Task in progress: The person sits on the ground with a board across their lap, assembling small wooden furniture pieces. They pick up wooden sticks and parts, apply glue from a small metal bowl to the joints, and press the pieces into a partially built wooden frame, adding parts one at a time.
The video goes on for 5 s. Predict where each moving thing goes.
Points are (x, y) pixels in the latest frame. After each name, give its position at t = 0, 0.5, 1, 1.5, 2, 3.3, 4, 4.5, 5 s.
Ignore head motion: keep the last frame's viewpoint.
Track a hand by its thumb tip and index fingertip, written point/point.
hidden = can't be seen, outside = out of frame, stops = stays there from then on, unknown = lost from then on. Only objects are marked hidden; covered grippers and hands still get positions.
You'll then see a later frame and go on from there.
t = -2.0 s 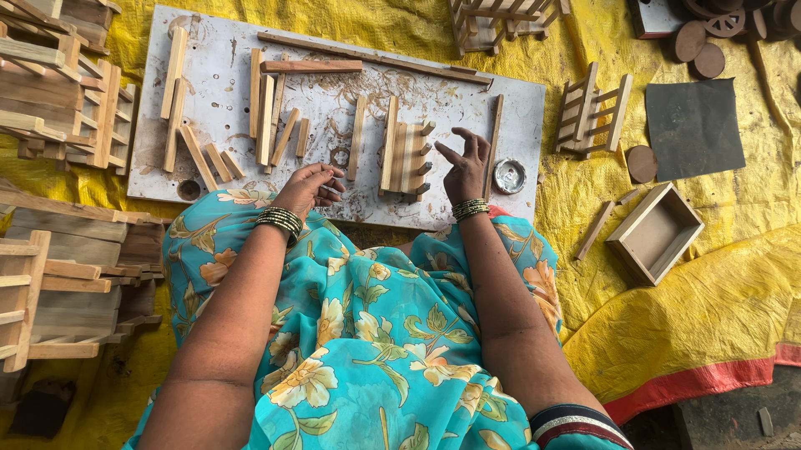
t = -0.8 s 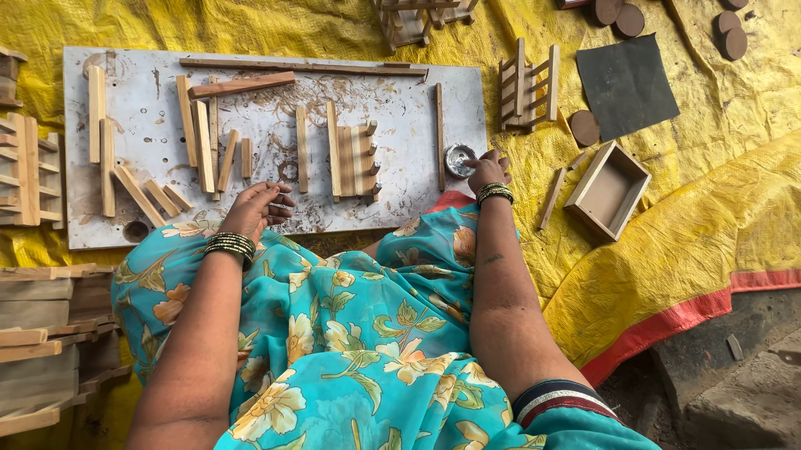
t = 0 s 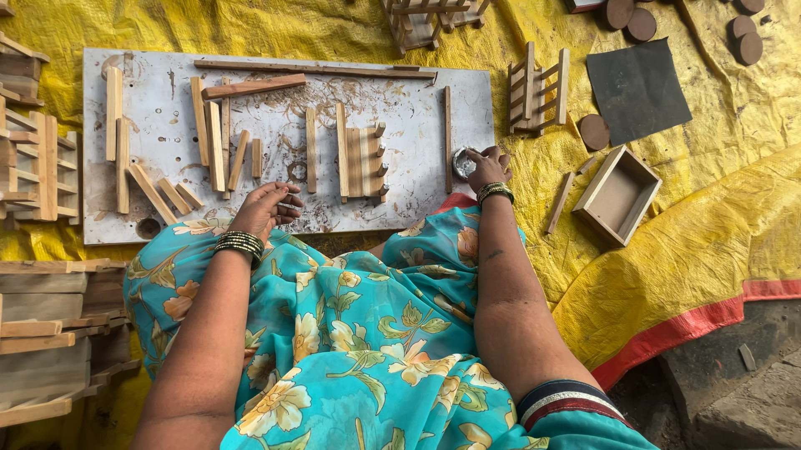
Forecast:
left hand: (286, 186)/(298, 188) (285, 186)/(296, 189) (289, 186)/(300, 189) (304, 182)/(315, 186) (306, 189)/(318, 194) (301, 193)/(313, 198) (294, 197)/(305, 201) stops
right hand: (475, 173)/(461, 147) (449, 180)/(455, 153) (465, 163)/(464, 147) (428, 146)/(406, 113) (419, 150)/(390, 124) (412, 149)/(385, 125) (401, 151)/(385, 127) (401, 151)/(385, 126) (398, 156)/(382, 115)

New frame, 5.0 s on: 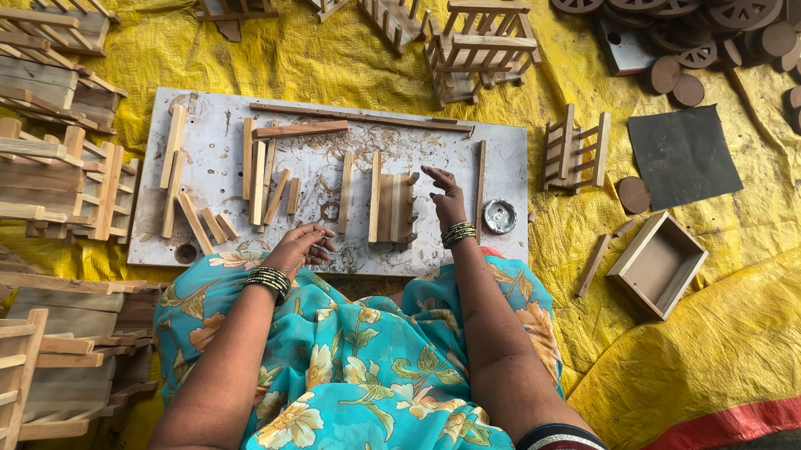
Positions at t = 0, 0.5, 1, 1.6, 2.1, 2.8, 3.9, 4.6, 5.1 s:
left hand: (323, 229)/(335, 234) (327, 228)/(337, 234) (326, 229)/(336, 235) (326, 228)/(337, 234) (328, 223)/(338, 229) (250, 165)/(324, 137) (222, 203)/(235, 201) (282, 233)/(307, 225) (187, 349)/(244, 331)
right hand: (429, 198)/(417, 159) (437, 202)/(413, 159) (437, 198)/(414, 161) (439, 195)/(415, 167) (435, 197)/(410, 175) (564, 196)/(559, 176) (742, 342)/(744, 300) (580, 195)/(601, 165) (521, 215)/(507, 193)

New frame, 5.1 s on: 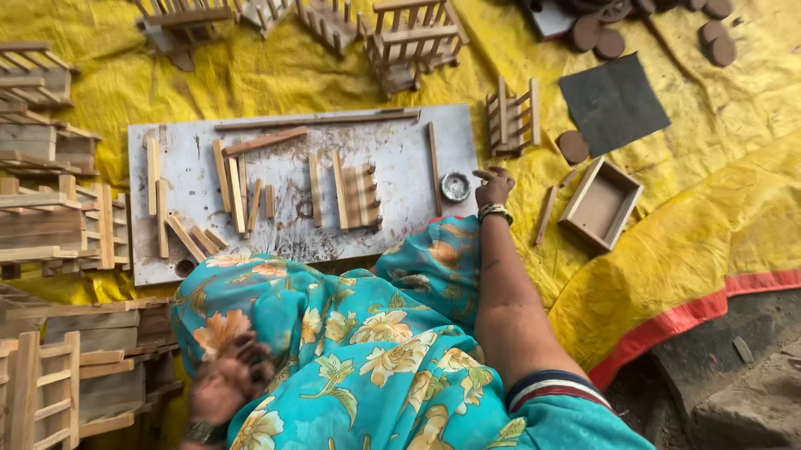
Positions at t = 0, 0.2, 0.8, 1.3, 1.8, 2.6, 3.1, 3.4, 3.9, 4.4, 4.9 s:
right hand: (485, 183)/(468, 165) (479, 194)/(461, 180) (466, 197)/(455, 191) (485, 190)/(480, 174) (477, 182)/(492, 155) (441, 190)/(447, 164) (450, 183)/(446, 176) (439, 192)/(446, 172) (471, 179)/(466, 154) (462, 192)/(455, 169) (446, 183)/(450, 167)

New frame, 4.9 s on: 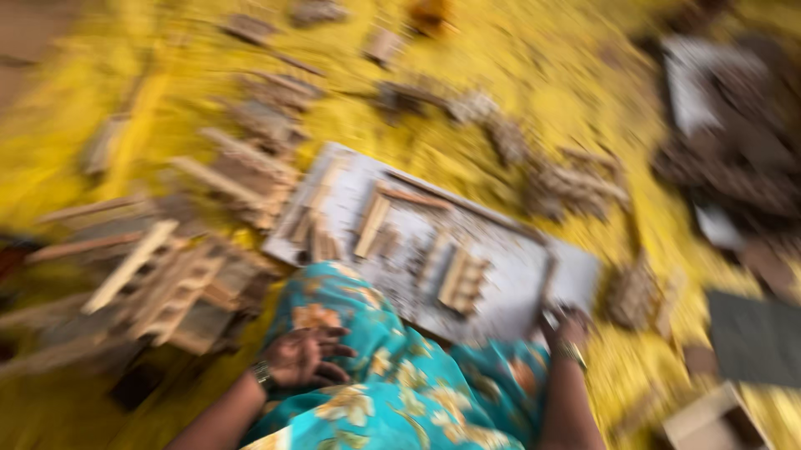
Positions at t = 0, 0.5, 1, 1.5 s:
left hand: (307, 328)/(347, 333) (309, 325)/(348, 328) (280, 329)/(319, 334) (274, 333)/(314, 340)
right hand: (534, 313)/(545, 302) (535, 303)/(550, 296) (540, 318)/(547, 299) (536, 303)/(555, 284)

